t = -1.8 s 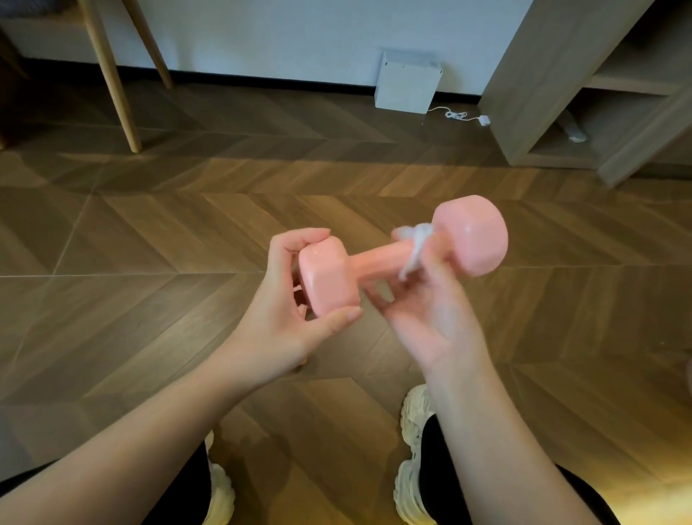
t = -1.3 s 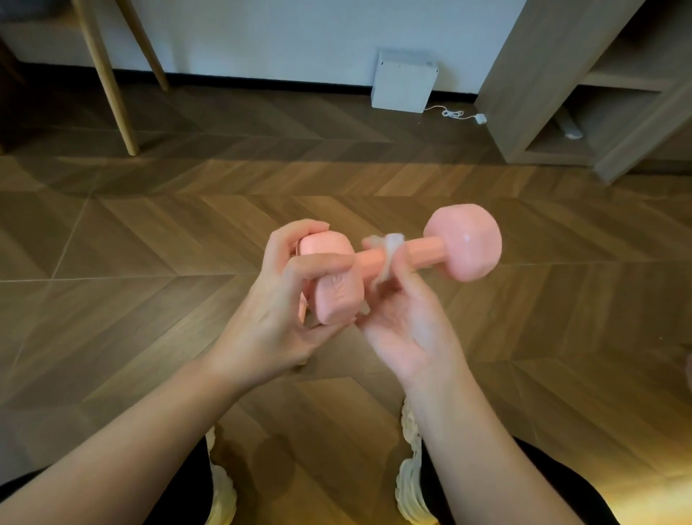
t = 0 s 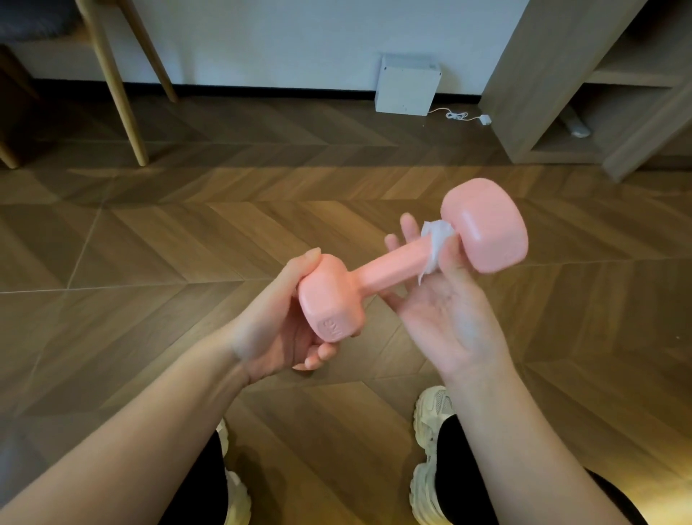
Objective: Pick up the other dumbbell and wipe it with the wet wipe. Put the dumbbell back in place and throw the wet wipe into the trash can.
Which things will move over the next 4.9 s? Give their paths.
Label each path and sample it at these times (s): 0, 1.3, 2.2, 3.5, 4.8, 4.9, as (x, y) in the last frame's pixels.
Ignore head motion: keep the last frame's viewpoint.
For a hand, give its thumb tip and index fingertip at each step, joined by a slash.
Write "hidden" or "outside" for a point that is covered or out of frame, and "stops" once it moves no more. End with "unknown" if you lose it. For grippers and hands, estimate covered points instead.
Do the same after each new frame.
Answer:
pink dumbbell: (400, 264) (382, 283) (360, 313) (604, 70) (501, 142) (500, 144)
pink dumbbell: hidden (310, 327) (316, 315) (549, 85) (482, 147) (481, 148)
white wet wipe: (435, 242) hidden (368, 323) (602, 91) hidden hidden
left hand: (326, 252)/(369, 305) (339, 295)/(337, 315) (322, 306)/(322, 310) (555, 77)/(553, 84) (483, 142)/(483, 145) (484, 143)/(482, 148)
right hand: (438, 237)/(424, 213) (380, 269)/(376, 283) (355, 307)/(353, 316) (590, 81)/(581, 99) (498, 136)/(495, 146) (496, 140)/(494, 149)

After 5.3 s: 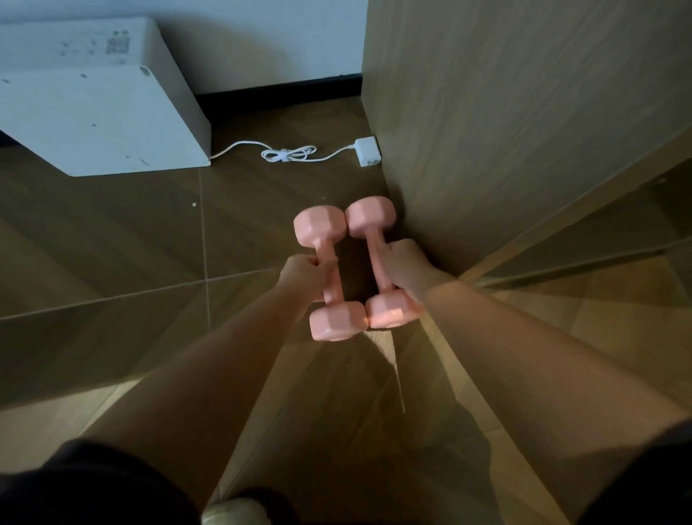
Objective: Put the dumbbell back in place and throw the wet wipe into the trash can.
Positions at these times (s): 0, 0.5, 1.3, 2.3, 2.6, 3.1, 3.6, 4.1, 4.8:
pink dumbbell: (379, 262) (382, 264) (388, 249) stops
pink dumbbell: (330, 273) (330, 269) (338, 254) stops
white wet wipe: hidden (402, 312) hidden (619, 483) hidden hidden hidden hidden hidden
left hand: (331, 258)/(332, 271) (350, 336)/(353, 298) (358, 317)/(358, 279) outside/(505, 512) unknown
right hand: (368, 229)/(376, 262) (397, 324)/(386, 290) (416, 301)/(400, 273) (647, 481)/(585, 441) unknown

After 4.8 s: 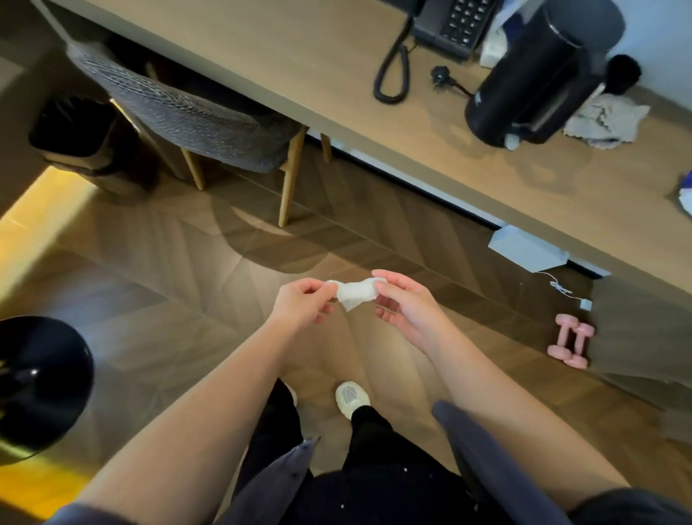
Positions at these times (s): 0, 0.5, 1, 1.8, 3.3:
white wet wipe: (356, 291) (159, 218) (46, 108) outside (58, 125)
left hand: (334, 285)/(333, 292) (137, 228)/(138, 215) (19, 112)/(31, 111) outside (41, 113)/(62, 105)
right hand: (375, 288)/(371, 276) (179, 215)/(180, 205) (62, 106)/(61, 103) outside (59, 130)/(84, 135)

